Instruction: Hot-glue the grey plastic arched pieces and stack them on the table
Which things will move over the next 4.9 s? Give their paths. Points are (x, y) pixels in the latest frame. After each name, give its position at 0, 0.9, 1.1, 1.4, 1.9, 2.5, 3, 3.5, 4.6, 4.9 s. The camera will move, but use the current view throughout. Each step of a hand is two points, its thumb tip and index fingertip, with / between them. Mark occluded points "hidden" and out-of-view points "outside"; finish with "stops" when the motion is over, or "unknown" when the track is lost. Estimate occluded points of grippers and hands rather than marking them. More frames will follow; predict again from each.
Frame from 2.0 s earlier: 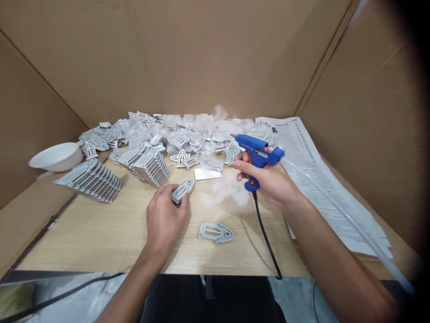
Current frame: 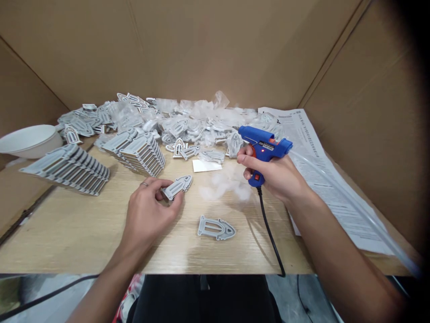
blue hot glue gun: (263, 145) (263, 146) (263, 146) (240, 161) (230, 170) (274, 141) (270, 144) (269, 143) (262, 160) (263, 160)
grey plastic arched piece: (216, 228) (216, 228) (216, 228) (219, 227) (204, 197) (223, 143) (230, 148) (226, 152) (213, 146) (213, 146)
left hand: (180, 192)/(176, 187) (172, 199)/(166, 189) (172, 200)/(163, 188) (210, 228)/(214, 211) (207, 202)/(201, 195) (234, 140)/(227, 142) (242, 151)/(237, 149) (239, 148)/(233, 150) (229, 154)/(222, 144) (229, 156)/(223, 146)
right hand: (233, 157)/(248, 158) (234, 157)/(248, 159) (235, 157)/(249, 158) (229, 178)/(232, 169) (229, 185)/(231, 180) (241, 151)/(258, 152) (238, 154)/(254, 156) (234, 151)/(246, 155) (248, 179)/(233, 163) (248, 180)/(232, 165)

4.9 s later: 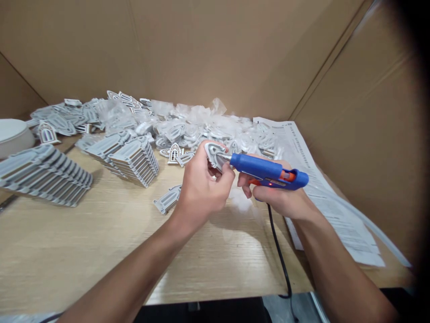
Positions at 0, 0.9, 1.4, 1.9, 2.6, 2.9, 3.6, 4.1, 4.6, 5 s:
blue hot glue gun: (267, 172) (280, 162) (302, 146) (291, 156) (279, 169) stops
grey plastic arched piece: (216, 155) (218, 155) (220, 155) (214, 146) (220, 151) (221, 151) stops
left hand: (231, 166)/(226, 155) (239, 162)/(229, 153) (232, 164)/(225, 160) (222, 144)/(213, 155) (232, 147)/(226, 153) (237, 151)/(227, 159) (244, 157)/(228, 159) (240, 159)/(228, 159) (232, 159)/(226, 161) (233, 158)/(226, 160)
right hand: (250, 192)/(235, 175) (254, 190)/(244, 157) (276, 171)/(279, 151) unknown

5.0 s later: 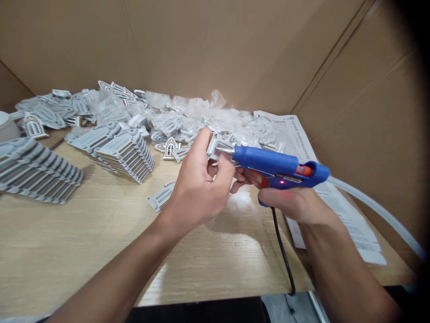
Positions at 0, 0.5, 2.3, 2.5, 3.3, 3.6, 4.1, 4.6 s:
blue hot glue gun: (277, 167) (276, 167) (276, 167) (277, 168) (281, 166) (293, 144) (284, 144) (279, 149)
grey plastic arched piece: (220, 148) (219, 148) hidden (220, 148) (230, 150) (231, 148) (234, 153) (227, 165)
right hand: (256, 196)/(259, 186) (255, 198)/(254, 185) (254, 195)/(246, 182) (255, 196)/(251, 184) (268, 209)/(270, 187) (267, 166)/(280, 162) (250, 155)/(266, 158) (250, 158)/(256, 162)

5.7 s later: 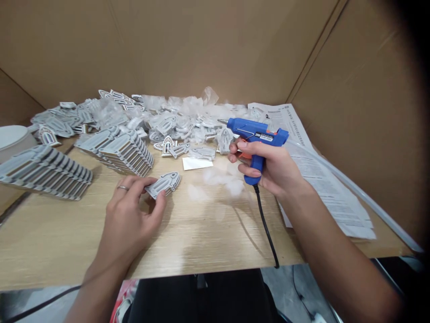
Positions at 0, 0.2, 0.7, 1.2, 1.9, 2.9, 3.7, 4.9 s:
blue hot glue gun: (256, 135) (255, 136) (253, 138) (252, 138) (251, 140) (250, 140) (248, 141) (223, 161)
left hand: (163, 190)/(159, 183) (163, 190)/(158, 183) (164, 191)/(159, 185) (164, 190)/(160, 184) (161, 193)/(156, 186) (160, 197)/(154, 190) (159, 199)/(152, 191) (179, 154)/(182, 146)
right hand: (236, 146)/(240, 147) (236, 148)/(240, 148) (233, 151)/(240, 149) (234, 154)/(239, 151) (234, 157)/(238, 153) (234, 158)/(237, 154) (232, 157)/(237, 155) (222, 178)/(226, 169)

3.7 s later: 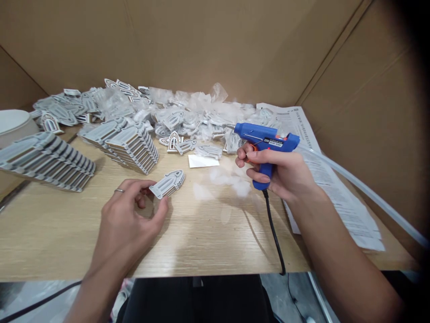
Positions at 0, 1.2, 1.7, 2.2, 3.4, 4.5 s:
blue hot glue gun: (265, 141) (231, 161) (232, 159) (236, 159) (262, 143) (253, 151)
grey plastic arched piece: (187, 145) hidden hidden (201, 141) (210, 143) (215, 150)
left hand: (163, 195)/(157, 187) (185, 150)/(188, 143) (191, 144)/(189, 141) (205, 146)/(198, 144) (228, 156)/(214, 140) (221, 145)/(218, 142)
right hand: (245, 157)/(250, 155) (229, 178)/(234, 169) (229, 177)/(234, 169) (233, 174)/(234, 168) (230, 152)/(242, 156) (222, 156)/(230, 164)

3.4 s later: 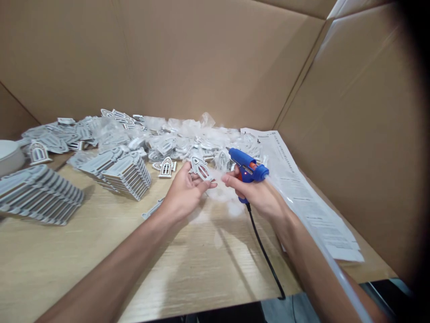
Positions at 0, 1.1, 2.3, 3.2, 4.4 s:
blue hot glue gun: (247, 168) (240, 174) (242, 181) stops
left hand: (219, 180)/(205, 165) (212, 170)/(209, 167) (216, 175)/(209, 163) (217, 178)/(207, 171) (215, 178)/(205, 175)
right hand: (220, 176)/(231, 179) (213, 181)/(221, 187) (236, 196)/(216, 185) (238, 195)/(225, 191) (234, 200)/(224, 193)

